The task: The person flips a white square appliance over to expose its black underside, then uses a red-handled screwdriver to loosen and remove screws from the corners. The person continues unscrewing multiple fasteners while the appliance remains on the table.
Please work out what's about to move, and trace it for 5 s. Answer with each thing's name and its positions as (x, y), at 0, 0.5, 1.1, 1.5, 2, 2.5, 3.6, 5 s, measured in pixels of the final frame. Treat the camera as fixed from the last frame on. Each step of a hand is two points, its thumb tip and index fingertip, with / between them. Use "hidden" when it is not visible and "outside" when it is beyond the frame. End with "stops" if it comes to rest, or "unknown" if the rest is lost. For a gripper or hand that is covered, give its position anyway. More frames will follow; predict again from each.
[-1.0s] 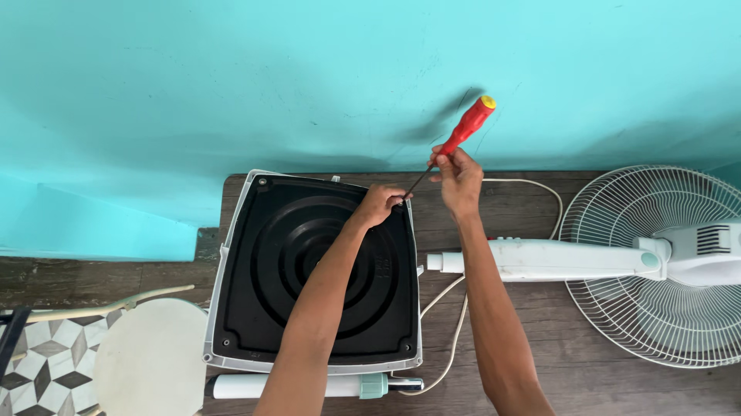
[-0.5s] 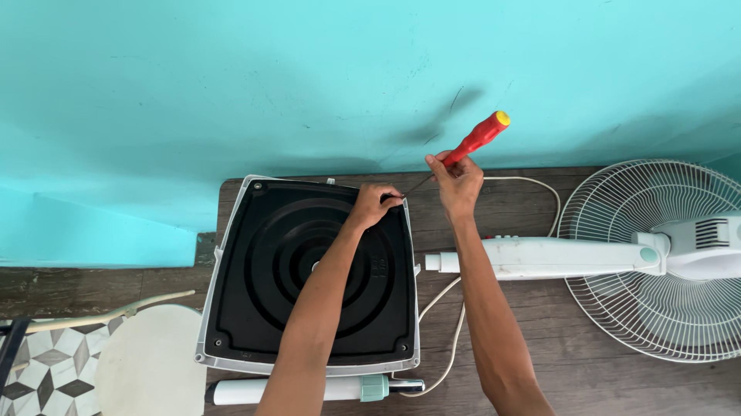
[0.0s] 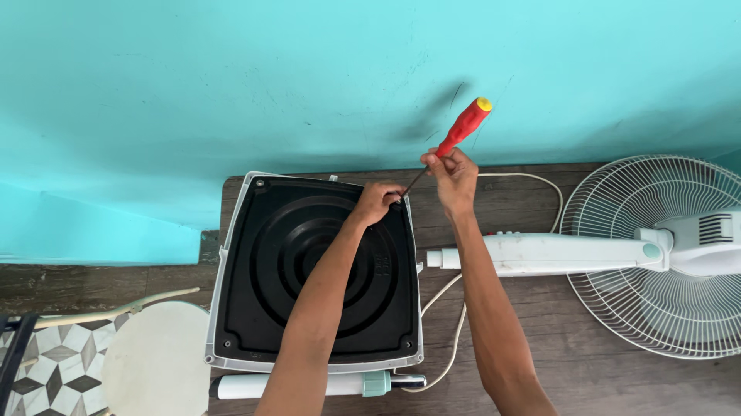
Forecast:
red-handled screwdriver: (452, 141) (449, 137) (449, 141) (449, 141) (441, 139) (441, 137) (448, 141) (477, 165)
right hand: (430, 155)/(431, 152) (426, 160)/(436, 147) (433, 159)/(428, 152) (431, 159)/(424, 152) (425, 159)/(427, 152) (427, 155)/(422, 146) (428, 161)/(426, 146) (448, 175)/(448, 165)

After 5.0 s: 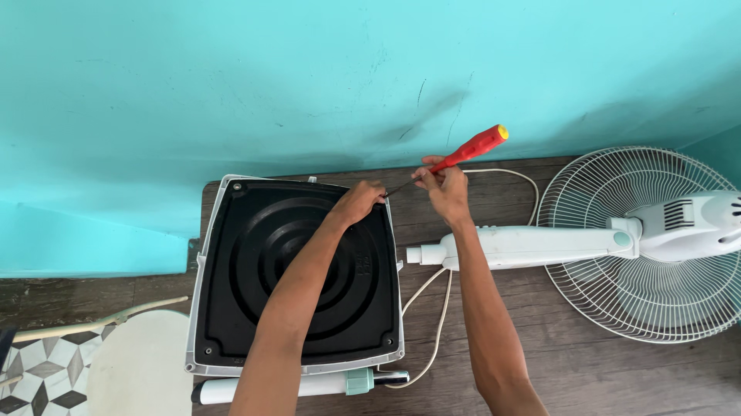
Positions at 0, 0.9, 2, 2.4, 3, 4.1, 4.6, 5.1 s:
red-handled screwdriver: (452, 159) (490, 215) (440, 340) (426, 372) (406, 390) (379, 387) (383, 366) (391, 337)
square black and white fan base: (299, 274) (299, 274) (299, 274) (299, 274) (299, 274) (301, 271) (311, 257) (317, 244)
small metal screw: hidden (368, 241) (262, 407) hidden hidden outside stops
left hand: (380, 199)/(381, 199) (371, 230)/(369, 222) (279, 372)/(276, 360) (308, 404)/(307, 398) (312, 405)/(312, 400) (268, 349)/(241, 313) (277, 338)/(249, 307) (282, 321)/(250, 292)
right hand: (424, 170)/(424, 161) (459, 213)/(456, 206) (412, 338)/(407, 330) (395, 369)/(393, 360) (377, 384)/(375, 376) (355, 370)/(357, 362) (360, 350)/(362, 341) (370, 324)/(371, 315)

